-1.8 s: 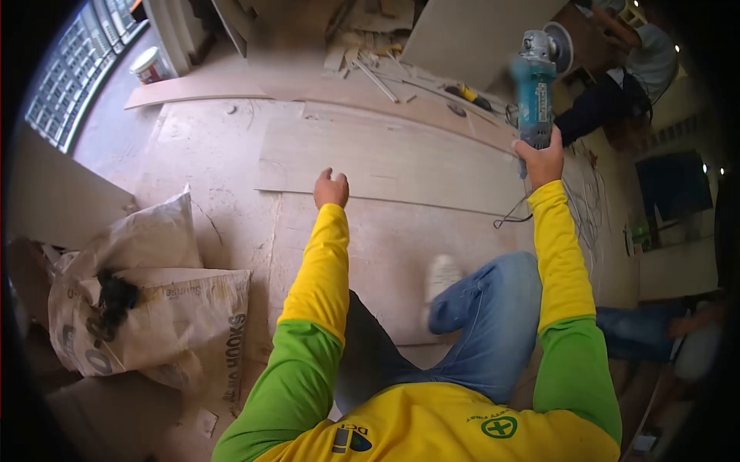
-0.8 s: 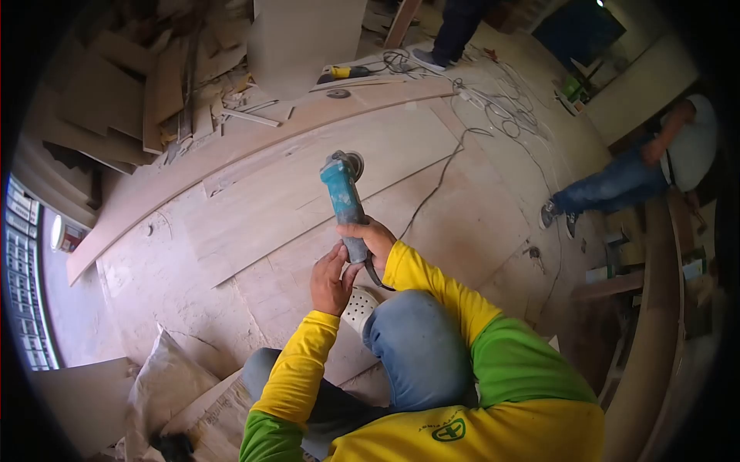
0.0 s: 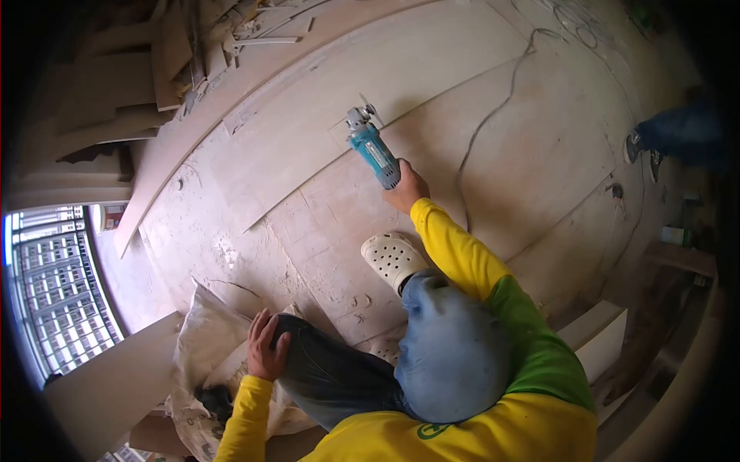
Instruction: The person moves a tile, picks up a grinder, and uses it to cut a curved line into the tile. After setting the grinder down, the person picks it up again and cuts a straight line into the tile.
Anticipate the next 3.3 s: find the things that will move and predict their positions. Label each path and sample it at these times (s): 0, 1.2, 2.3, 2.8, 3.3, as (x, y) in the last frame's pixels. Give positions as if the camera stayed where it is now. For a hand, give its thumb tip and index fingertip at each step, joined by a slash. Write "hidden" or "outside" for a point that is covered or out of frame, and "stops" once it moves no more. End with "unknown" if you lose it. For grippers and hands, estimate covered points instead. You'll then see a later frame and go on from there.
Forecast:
left hand: (287, 332)/(275, 314) (277, 331)/(271, 318) (271, 339)/(260, 322) (289, 365)/(269, 345) (288, 361)/(270, 341)

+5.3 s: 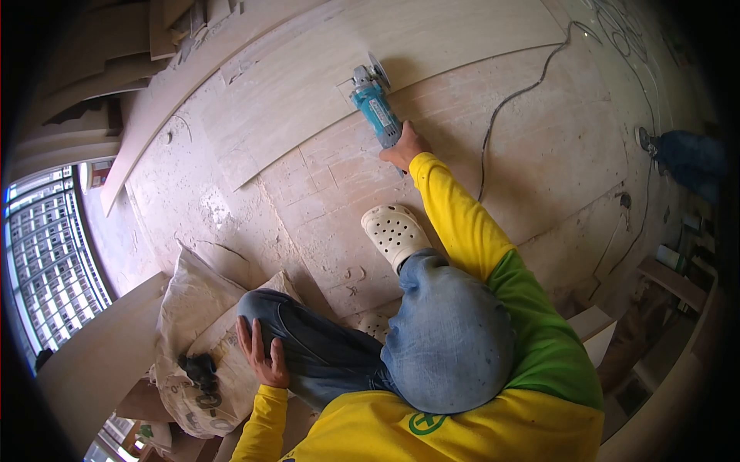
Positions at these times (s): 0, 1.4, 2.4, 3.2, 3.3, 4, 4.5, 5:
teal angle grinder: (376, 110) hidden (378, 113) (381, 118) (380, 119) (378, 110) (376, 113) (326, 139)

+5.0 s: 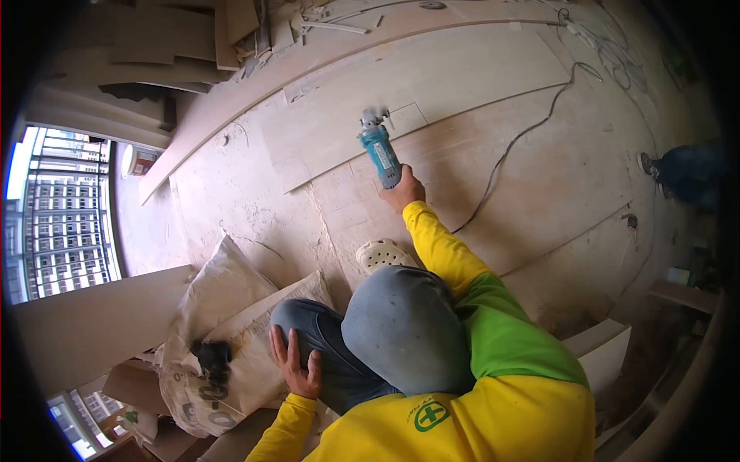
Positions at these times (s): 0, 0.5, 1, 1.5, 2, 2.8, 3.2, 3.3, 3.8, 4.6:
left hand: (314, 353)/(293, 330) (309, 353)/(288, 332) (306, 345)/(288, 325) (305, 343)/(287, 322) (292, 376)/(289, 365) (337, 403)/(336, 394) (337, 408)/(337, 400) (337, 410)/(337, 402) (338, 415)/(337, 407) (340, 403)/(335, 389)

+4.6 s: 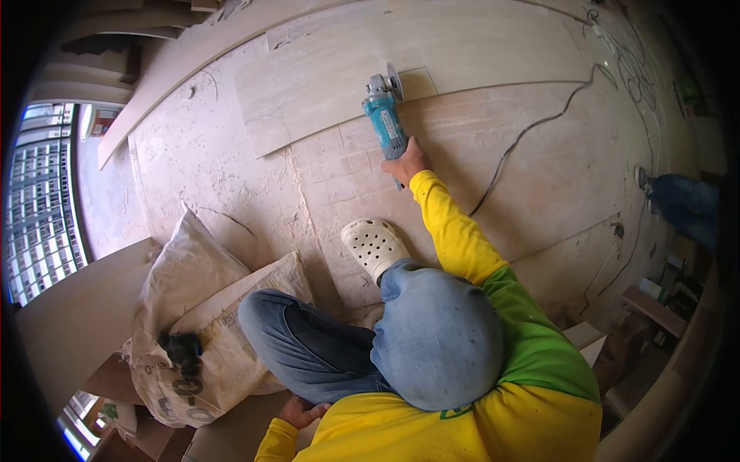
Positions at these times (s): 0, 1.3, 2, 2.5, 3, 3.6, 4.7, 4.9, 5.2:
teal angle grinder: (385, 119) (386, 124) (385, 122) (385, 121) (385, 119) hidden (385, 119) (385, 119) (418, 149)

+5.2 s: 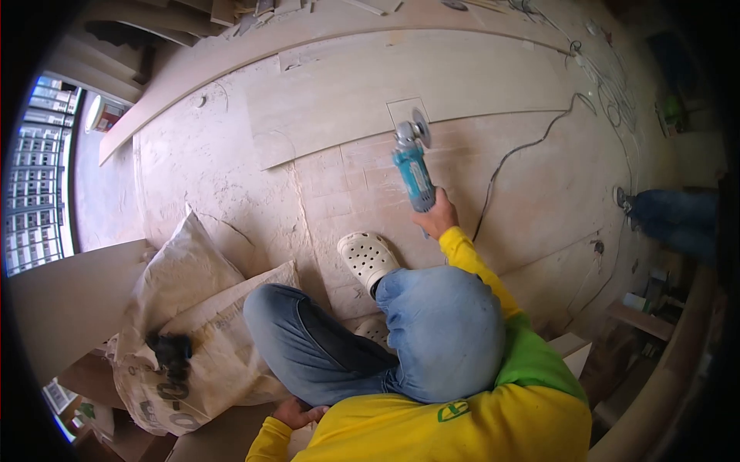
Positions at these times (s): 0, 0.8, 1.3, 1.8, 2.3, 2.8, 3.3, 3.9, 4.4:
teal angle grinder: (413, 169) (541, 155) (538, 93) (497, 63) (448, 43) (334, 69) (301, 77) (269, 109) (266, 113)
left hand: (323, 408)/(319, 392) (337, 410)/(331, 414) (351, 410)/(342, 408) (417, 224)/(404, 212) (470, 119)/(446, 114) (374, 59)/(360, 76) (327, 66)/(325, 73) (282, 91)/(293, 103) (278, 100)/(284, 113)
right hand: (414, 212)/(430, 191) (523, 212)/(544, 196) (525, 169)/(545, 134) (510, 110)/(513, 81) (470, 76)/(460, 51) (391, 89)/(367, 77) (337, 82)/(329, 62) (296, 98)/(294, 85) (289, 100)/(283, 89)

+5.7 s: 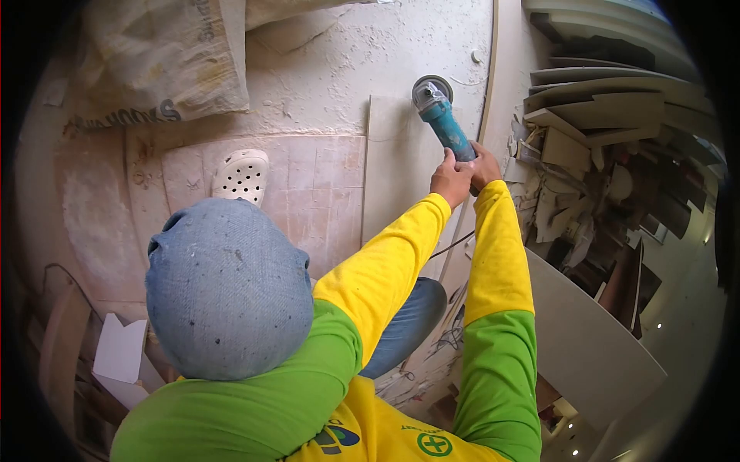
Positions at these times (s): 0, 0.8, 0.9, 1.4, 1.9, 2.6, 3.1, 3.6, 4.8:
teal angle grinder: (445, 126) (444, 126) (443, 126) (442, 130) (441, 135) (439, 141) (437, 146) (434, 149) (428, 162)
right hand: (452, 159)/(460, 146) (452, 161)/(461, 145) (452, 161)/(461, 145) (453, 165)/(462, 148) (450, 170)/(461, 155) (448, 173)/(458, 161) (443, 179)/(454, 169) (441, 180)/(449, 173) (431, 191)/(438, 187)

